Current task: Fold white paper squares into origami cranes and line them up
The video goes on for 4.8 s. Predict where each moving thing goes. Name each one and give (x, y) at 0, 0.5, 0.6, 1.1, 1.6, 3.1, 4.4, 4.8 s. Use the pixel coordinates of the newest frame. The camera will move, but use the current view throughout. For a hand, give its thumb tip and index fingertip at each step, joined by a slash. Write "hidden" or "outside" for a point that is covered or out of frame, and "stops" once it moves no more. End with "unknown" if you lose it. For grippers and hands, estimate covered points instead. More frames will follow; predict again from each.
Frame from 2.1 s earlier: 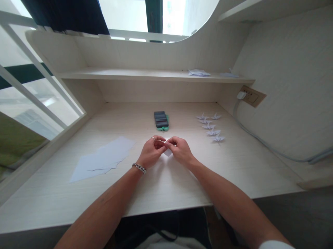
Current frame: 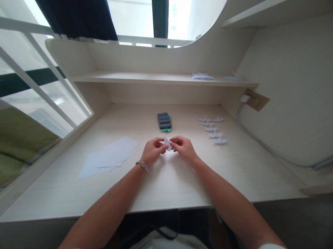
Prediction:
partly folded white origami paper: (167, 145) (167, 144) (167, 145) (166, 149) (164, 145) (172, 146) (173, 169) (174, 169)
left hand: (170, 145)/(166, 141) (169, 144)/(166, 137) (170, 145)/(168, 139) (166, 141)/(164, 143) (162, 138)/(161, 137) (175, 148)/(170, 144) (174, 172)/(170, 175) (175, 172)/(172, 174)
right hand: (169, 143)/(169, 141) (167, 145)/(168, 141) (167, 146)/(169, 143) (168, 149)/(169, 148) (165, 149)/(168, 148) (170, 144)/(173, 148) (175, 168)/(175, 173) (176, 168)/(176, 172)

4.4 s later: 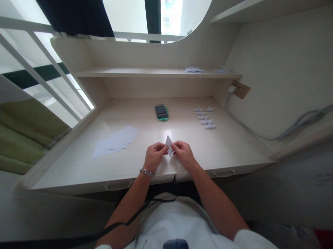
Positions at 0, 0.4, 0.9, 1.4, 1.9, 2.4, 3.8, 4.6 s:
left hand: (170, 147)/(167, 150) (171, 146)/(169, 149) (170, 145)/(168, 149) (169, 146)/(168, 143) (169, 146)/(167, 143) (172, 148)/(171, 142) (169, 145)/(166, 146) (168, 141)/(166, 143)
right hand: (171, 144)/(171, 149) (172, 144)/(172, 148) (172, 144)/(173, 142) (171, 147)/(172, 145) (171, 147)/(169, 145) (172, 146)/(169, 143) (174, 137)/(173, 137) (170, 142)/(170, 145)

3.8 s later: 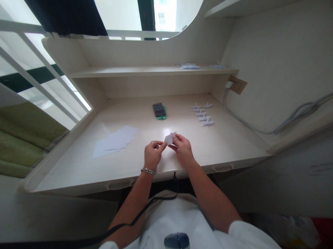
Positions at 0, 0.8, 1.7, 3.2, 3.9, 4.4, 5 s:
partly folded white origami paper: (170, 139) (167, 139) (167, 140) (164, 120) (164, 116) stops
left hand: (167, 143)/(164, 145) (165, 139)/(164, 141) (166, 140)/(165, 142) (165, 119)/(165, 119) (165, 116)/(164, 114) stops
right hand: (172, 135)/(170, 135) (167, 140)/(168, 143) (169, 140)/(169, 143) (166, 118)/(167, 119) (164, 115)/(164, 114) stops

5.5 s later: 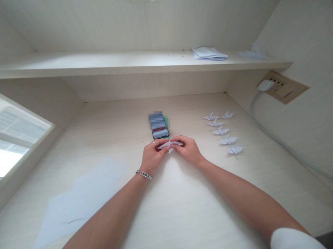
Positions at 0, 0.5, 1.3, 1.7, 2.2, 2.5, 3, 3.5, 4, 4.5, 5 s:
partly folded white origami paper: (170, 145) (171, 145) (171, 152) (172, 156) (172, 155) (171, 156) stops
left hand: (171, 147)/(169, 142) (172, 148)/(170, 143) (173, 151)/(171, 148) (173, 156)/(172, 152) (172, 156)/(171, 154) (171, 155)/(169, 152) (171, 157)/(169, 153) (170, 156)/(170, 156) (171, 155)/(169, 152) (171, 156)/(168, 151) (170, 154)/(166, 151)
right hand: (171, 146)/(170, 142) (172, 146)/(171, 143) (172, 151)/(173, 148) (172, 155)/(173, 153) (171, 155)/(172, 153) (170, 155)/(170, 152) (171, 156)/(169, 153) (171, 156)/(170, 153) stops

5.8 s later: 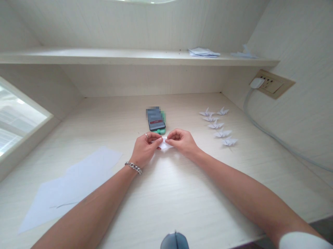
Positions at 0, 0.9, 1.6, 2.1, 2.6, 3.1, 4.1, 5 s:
right hand: (165, 141)/(168, 139) (165, 142)/(168, 140) (165, 141)/(166, 138) (166, 143)/(166, 138) (168, 142)/(167, 136) (166, 145)/(166, 140) (169, 140)/(169, 136) (169, 135)/(169, 135)

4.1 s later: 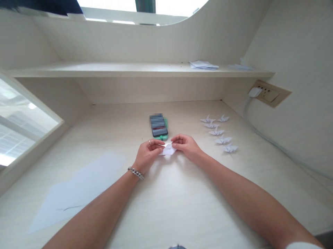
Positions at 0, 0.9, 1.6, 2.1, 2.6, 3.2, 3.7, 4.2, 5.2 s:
right hand: (171, 146)/(172, 142) (172, 141)/(172, 141) (168, 148)/(169, 148) (168, 150)/(168, 148) (168, 148)/(168, 147) (169, 148)/(167, 147) (168, 148)/(167, 148) stops

